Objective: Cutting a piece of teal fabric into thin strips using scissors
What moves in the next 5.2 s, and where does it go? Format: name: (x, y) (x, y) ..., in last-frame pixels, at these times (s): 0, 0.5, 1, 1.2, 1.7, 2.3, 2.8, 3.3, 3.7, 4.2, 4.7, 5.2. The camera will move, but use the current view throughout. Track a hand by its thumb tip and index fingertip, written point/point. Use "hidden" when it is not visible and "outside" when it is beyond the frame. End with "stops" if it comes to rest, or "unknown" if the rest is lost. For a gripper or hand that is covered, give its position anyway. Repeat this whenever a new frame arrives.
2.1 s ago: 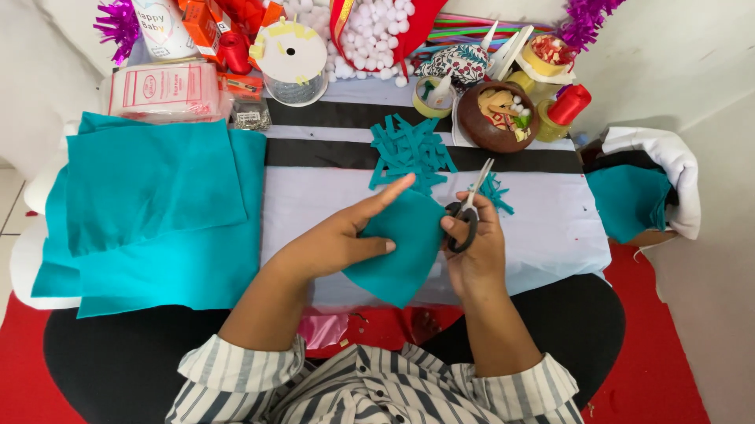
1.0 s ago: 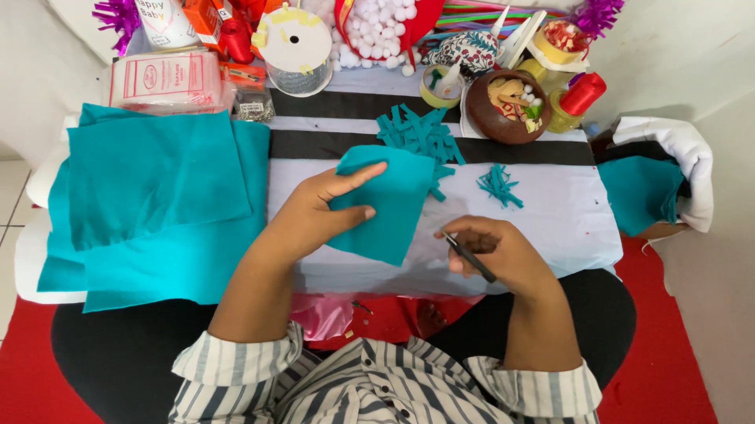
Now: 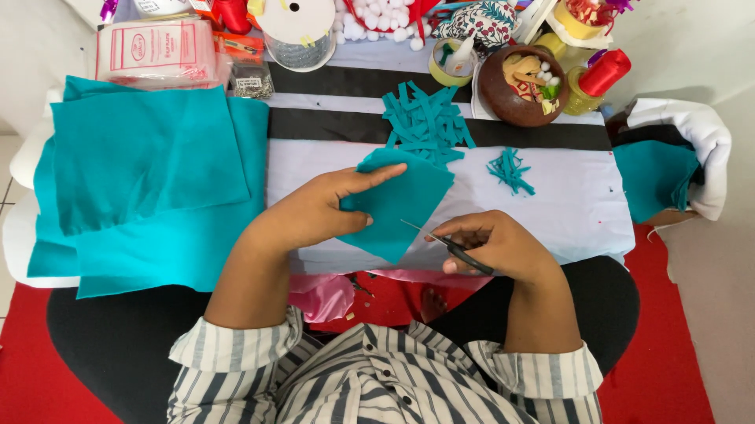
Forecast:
small teal fabric piece: (395, 203) (394, 203) (388, 187) (387, 178) (384, 160) (398, 157) (398, 157) (399, 157) (398, 153) (403, 143) stops
black-handled scissors: (452, 246) (449, 245) (453, 231) (444, 224) (439, 217) (419, 222) (417, 222) (417, 223) (417, 227) (405, 238) stops
left hand: (361, 218)/(396, 168) (355, 215)/(395, 171) (369, 196)/(396, 162) (366, 187)/(387, 152) (369, 166)/(378, 131) (378, 172)/(400, 149) (379, 173)/(403, 150) (379, 174)/(404, 151) (382, 175)/(403, 151) (384, 160)/(397, 140) (384, 157)/(394, 150) (385, 155)/(396, 150)
right hand: (441, 270)/(431, 236) (439, 269)/(429, 235) (441, 252)/(434, 213) (433, 242)/(430, 209) (424, 231)/(420, 205) (406, 238)/(410, 207) (403, 236)/(406, 208) (399, 234)/(400, 211) (402, 245)/(397, 216) (393, 255)/(383, 225) stops

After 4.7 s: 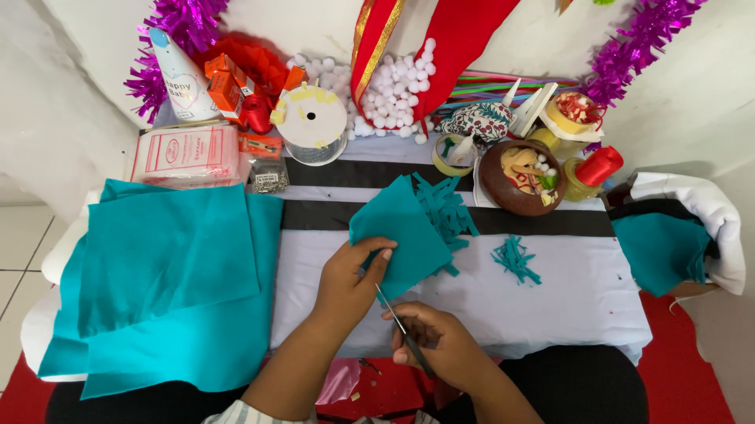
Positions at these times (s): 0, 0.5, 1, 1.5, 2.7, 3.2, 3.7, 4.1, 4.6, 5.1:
small teal fabric piece: (400, 237) (402, 236) (402, 237) (406, 255) (414, 271) (412, 270) (413, 318) (419, 346) (430, 316) (491, 278)
black-handled scissors: (405, 333) (405, 333) (404, 333) (410, 327) (425, 336) (422, 337) (492, 289) (466, 294) (490, 288) (479, 325)
left hand: (385, 254)/(395, 245) (386, 252)/(397, 245) (384, 251)/(396, 246) (387, 261)/(404, 247) (402, 287)/(411, 255) (402, 282)/(410, 254) (402, 294)/(425, 285) (423, 321)/(450, 272) (413, 298)/(424, 248) (423, 301)/(435, 271)
right hand: (390, 353)/(384, 319) (389, 354)/(384, 318) (388, 355)/(383, 319) (401, 350)/(390, 316) (426, 368)/(401, 324) (423, 371)/(401, 324) (465, 295)/(482, 265) (447, 308)/(457, 268) (462, 296)/(483, 264) (469, 308)/(495, 299)

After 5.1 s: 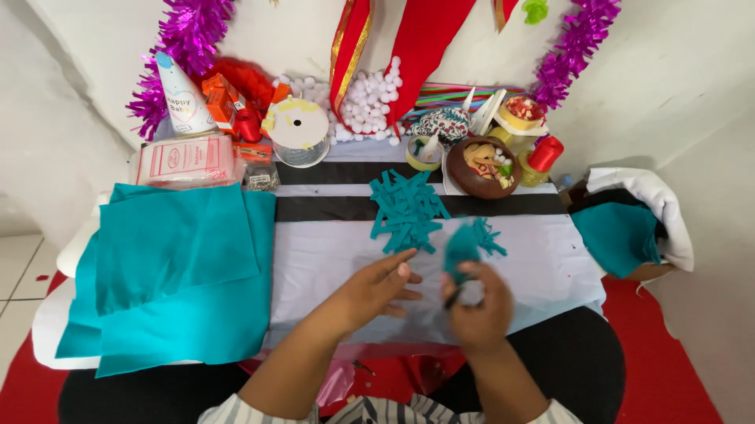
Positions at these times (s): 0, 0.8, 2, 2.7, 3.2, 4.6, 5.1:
small teal fabric piece: (462, 250) (355, 214) (359, 221) (357, 219) (356, 219) (364, 226) (368, 228)
black-handled scissors: (455, 291) (411, 293) (421, 279) (417, 277) (415, 278) (419, 276) (419, 273)
left hand: (404, 267)/(415, 250) (348, 228)/(352, 211) (354, 234)/(356, 217) (351, 233)/(352, 218) (350, 232)/(352, 217) (358, 240)/(358, 222) (366, 245)/(366, 223)
right hand: (446, 278)/(467, 267) (394, 306)/(397, 280) (402, 292)/(407, 265) (397, 292)/(403, 264) (396, 294)/(403, 264) (401, 286)/(406, 262) (402, 281)/(410, 259)

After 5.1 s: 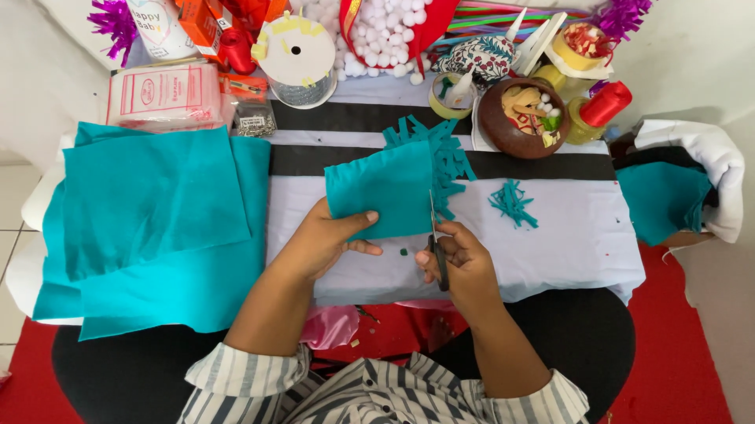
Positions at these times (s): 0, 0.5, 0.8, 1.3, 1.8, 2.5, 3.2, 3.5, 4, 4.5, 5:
black-handled scissors: (436, 245) (435, 245) (435, 241) (433, 237) (433, 241) (441, 242) (439, 231) (433, 229) (429, 233) (425, 240) (424, 239)
left hand: (376, 213)/(378, 183) (376, 211)/(375, 184) (374, 211)/(374, 183) (374, 210)/(373, 180) (374, 214)/(376, 186) (387, 211)/(383, 188) (387, 209)/(389, 188) (388, 199)/(390, 185) (375, 187)/(385, 172) (370, 176)/(377, 164) (361, 176)/(374, 171)
right hand: (417, 254)/(427, 228) (415, 257)/(435, 205) (414, 254)/(431, 208) (411, 251)/(430, 206) (414, 249)/(433, 204) (422, 236)/(442, 197) (420, 234)/(439, 202) (415, 232)/(427, 205) (411, 242)/(418, 216) (407, 241)/(409, 221) (405, 245)/(415, 223)

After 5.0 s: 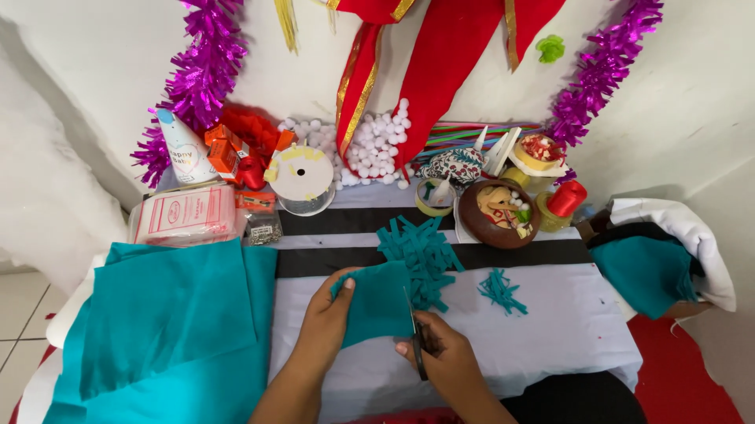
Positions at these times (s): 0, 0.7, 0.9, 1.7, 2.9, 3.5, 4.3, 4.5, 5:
small teal fabric piece: (375, 303) (381, 323) (382, 329) (378, 326) (382, 328) (389, 332) (398, 340) stops
black-handled scissors: (415, 336) (420, 353) (421, 360) (412, 357) (412, 357) (418, 356) (426, 352) stops
left hand: (352, 279)/(364, 273) (385, 319)/(373, 280) (380, 320)/(376, 282) (360, 296)/(373, 291) (362, 298)/(371, 295) (371, 303)/(381, 299) (387, 312)/(394, 306) (382, 308)/(390, 304) (382, 307)/(391, 304)
right hand: (398, 343)/(406, 319) (401, 365)/(406, 331) (403, 370)/(408, 331) (391, 372)/(403, 331) (393, 372)/(401, 343) (398, 369)/(417, 321) (404, 362)/(426, 306) stops

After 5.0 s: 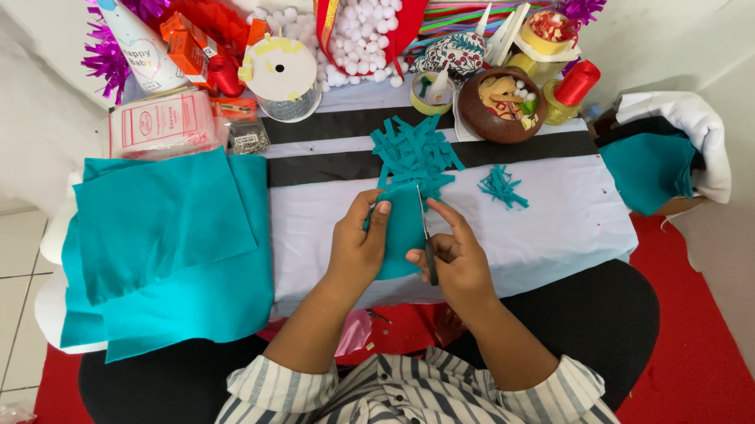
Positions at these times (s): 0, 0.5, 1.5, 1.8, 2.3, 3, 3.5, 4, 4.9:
small teal fabric piece: (400, 231) (406, 239) (360, 211) (362, 208) (361, 208) (365, 209) (365, 210) (365, 211) (366, 216)
black-handled scissors: (427, 238) (434, 235) (516, 189) (429, 214) (499, 204) (483, 199) (509, 194) (507, 197) (517, 192)
left hand: (382, 202)/(391, 200) (395, 209)/(403, 209) (346, 179)/(357, 177) (344, 178)/(355, 176) (345, 179)/(353, 175) (353, 182)/(358, 178) (354, 181)/(359, 177) (357, 183)/(362, 178) (360, 189)/(363, 181)
right hand: (406, 254)/(427, 204) (413, 250)/(435, 197) (504, 187)/(512, 163) (417, 232)/(436, 177) (484, 195)/(509, 171) (477, 195)/(475, 180) (513, 190)/(500, 176) (513, 196)/(496, 177) (505, 189)/(514, 174)

